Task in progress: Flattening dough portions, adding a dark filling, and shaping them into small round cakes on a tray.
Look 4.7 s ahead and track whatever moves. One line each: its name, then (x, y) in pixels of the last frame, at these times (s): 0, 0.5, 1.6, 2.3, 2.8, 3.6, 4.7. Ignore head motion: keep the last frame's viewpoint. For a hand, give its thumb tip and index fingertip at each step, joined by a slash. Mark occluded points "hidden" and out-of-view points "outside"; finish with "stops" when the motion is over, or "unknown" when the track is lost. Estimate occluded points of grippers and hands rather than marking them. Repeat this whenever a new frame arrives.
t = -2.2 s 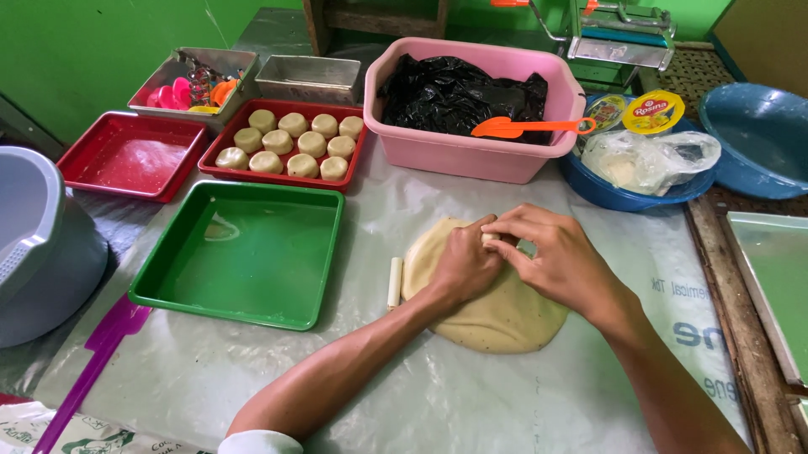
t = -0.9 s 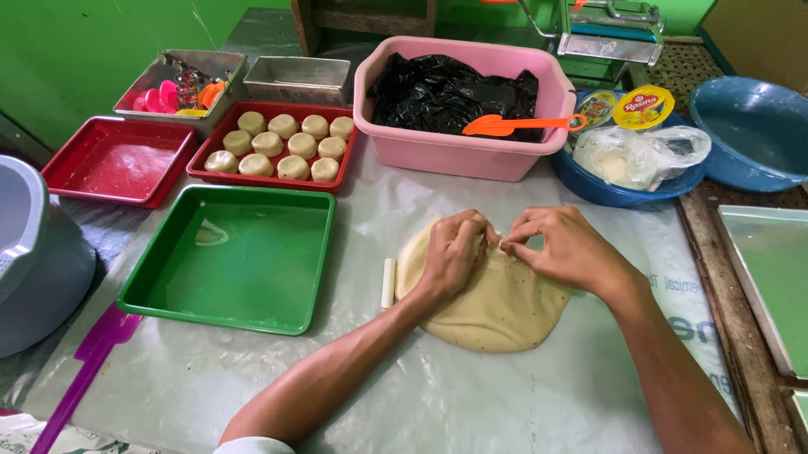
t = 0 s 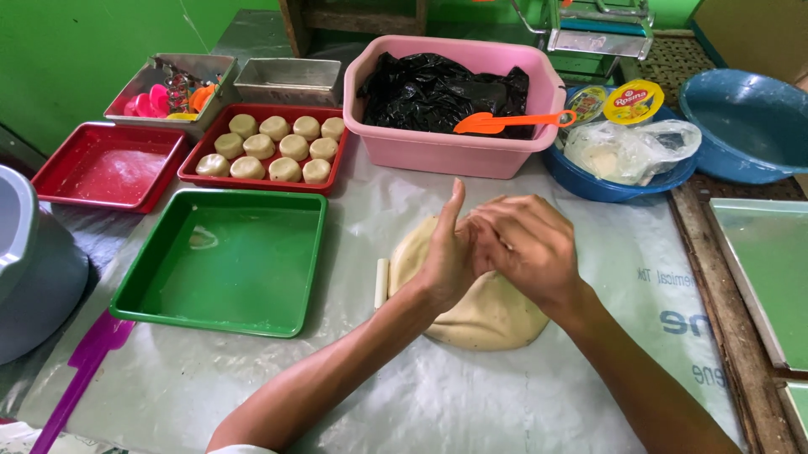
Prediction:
small round dough cake: hidden hidden (473, 229) (518, 266) (501, 265) hidden (466, 210)
left hand: (450, 185)/(514, 215) (461, 199)/(504, 202) (449, 191)/(483, 215) (484, 226)/(515, 193) (500, 260)/(488, 181) (571, 308)/(538, 213) (480, 189)/(488, 219)
right hand: (469, 213)/(470, 217) (482, 207)/(486, 262) (463, 253)/(468, 202) (542, 227)/(533, 146) (498, 254)/(510, 149) (561, 197)/(513, 162) (451, 250)/(465, 182)

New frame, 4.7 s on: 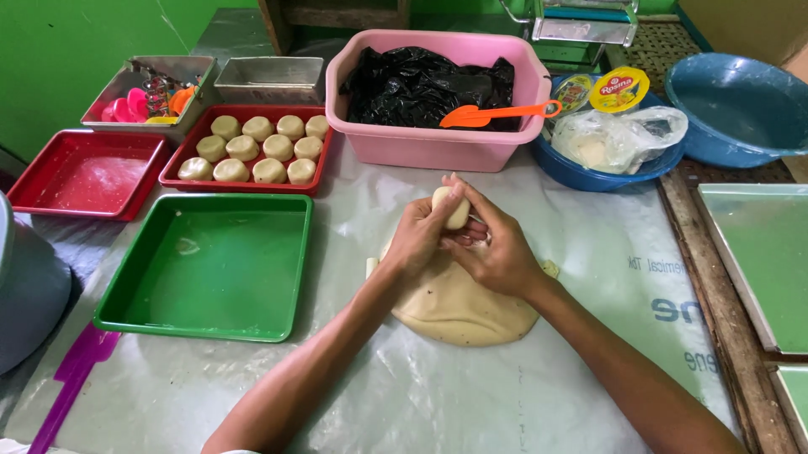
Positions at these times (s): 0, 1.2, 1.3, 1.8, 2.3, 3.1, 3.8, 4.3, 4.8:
small round dough cake: (451, 207) (473, 235) (474, 236) (476, 233) (450, 223) (451, 226) (451, 229) (449, 224) (447, 224)
left hand: (464, 185)/(474, 215) (484, 223)/(464, 203) (478, 215)/(459, 198) (493, 254)/(465, 187) (492, 236)/(481, 191) (484, 252)/(477, 194) (488, 250)/(476, 198) (479, 244)/(470, 192) (476, 233)/(469, 185)
right hand: (437, 248)/(448, 178) (449, 244)/(447, 214) (447, 243)/(450, 218) (448, 243)/(452, 221) (451, 232)/(449, 209) (452, 232)/(442, 207) (444, 239)/(441, 220) (446, 233)/(444, 208) (449, 231)/(443, 211)

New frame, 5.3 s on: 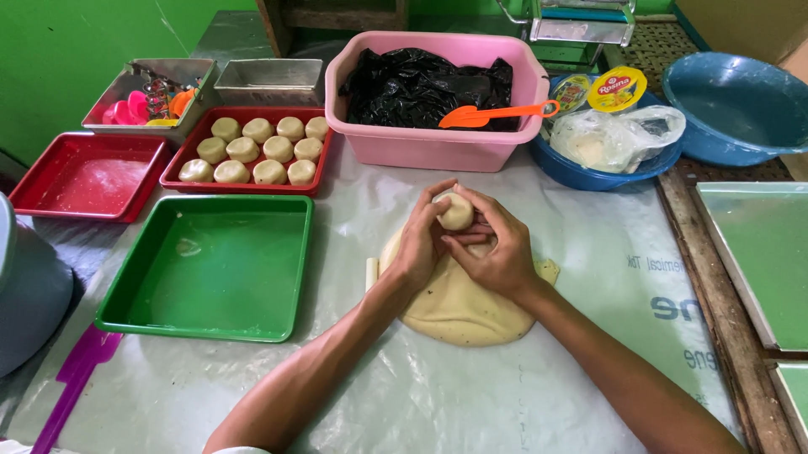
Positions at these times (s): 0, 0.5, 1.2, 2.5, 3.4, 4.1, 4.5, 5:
small round dough cake: (454, 212) (466, 225) (465, 220) (473, 223) (455, 228) stops
left hand: (449, 201)/(457, 181) (477, 219)/(459, 182) (478, 222)/(453, 181) (490, 238)/(470, 187) (487, 248)/(473, 188) (483, 244)/(467, 185) stops
right hand: (441, 235)/(457, 191) (450, 235)/(456, 200) (456, 236)/(457, 194) (459, 245)/(459, 202) (461, 227)/(444, 215) (459, 226)/(446, 215) (455, 229)/(448, 213) (452, 228)/(447, 211)

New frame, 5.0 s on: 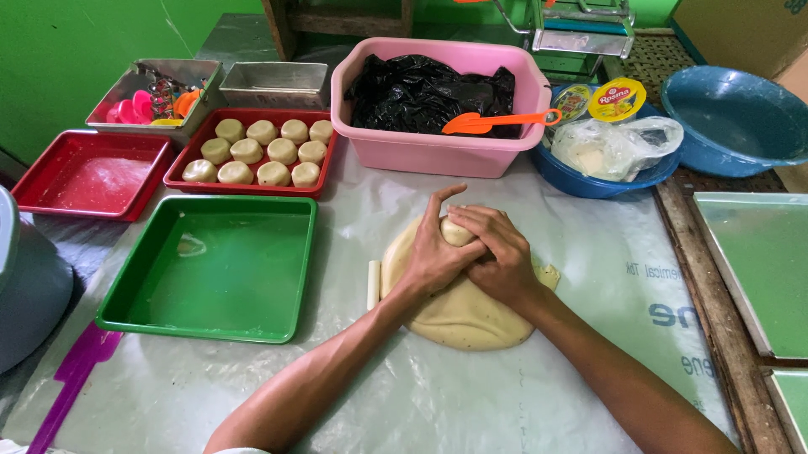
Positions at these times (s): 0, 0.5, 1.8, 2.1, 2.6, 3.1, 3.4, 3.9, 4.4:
small round dough cake: (456, 231) (458, 234) (454, 233) (460, 224) (474, 247) (477, 239) (475, 241) (480, 243) (461, 228)
left hand: (485, 244)/(466, 186) (486, 251)/(470, 190) (465, 219)/(459, 188) (475, 218)/(459, 188) (480, 226)/(463, 190) (492, 252)/(470, 190) (489, 247)/(470, 189) (484, 235)/(468, 192) (500, 253)/(487, 201)
right hand: (455, 232)/(452, 215) (459, 234)/(448, 220) (444, 246)/(454, 212) (452, 239)/(462, 199) (454, 246)/(451, 231) (453, 241)/(459, 224) (460, 241)/(453, 223) (458, 242)/(458, 228) (456, 236)/(462, 208)

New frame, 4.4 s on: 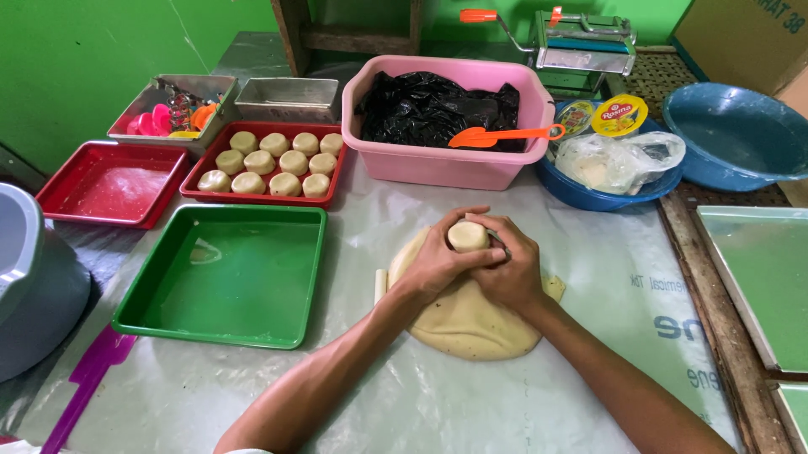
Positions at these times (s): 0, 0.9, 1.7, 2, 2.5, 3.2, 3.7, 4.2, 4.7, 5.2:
small round dough cake: (467, 237) (467, 240) (466, 240) (462, 240) (462, 240) (471, 242) (457, 251) (470, 256) (474, 258) (473, 241)
left hand: (506, 262)/(492, 211) (495, 263)/(479, 205) (498, 263)/(483, 204) (496, 262)/(479, 201) (496, 261)/(480, 207) (472, 214)/(468, 212) (463, 236)/(460, 207) (483, 260)/(456, 209) (476, 250)/(457, 214) (475, 248)/(468, 219)
right hand: (462, 245)/(468, 217) (474, 240)/(456, 228) (471, 247)/(460, 222) (463, 247)/(457, 225) (459, 249)/(455, 223) (463, 243)/(462, 225) (442, 272)/(450, 232) (449, 260)/(445, 232) (451, 272)/(451, 240) (454, 268)/(452, 220)

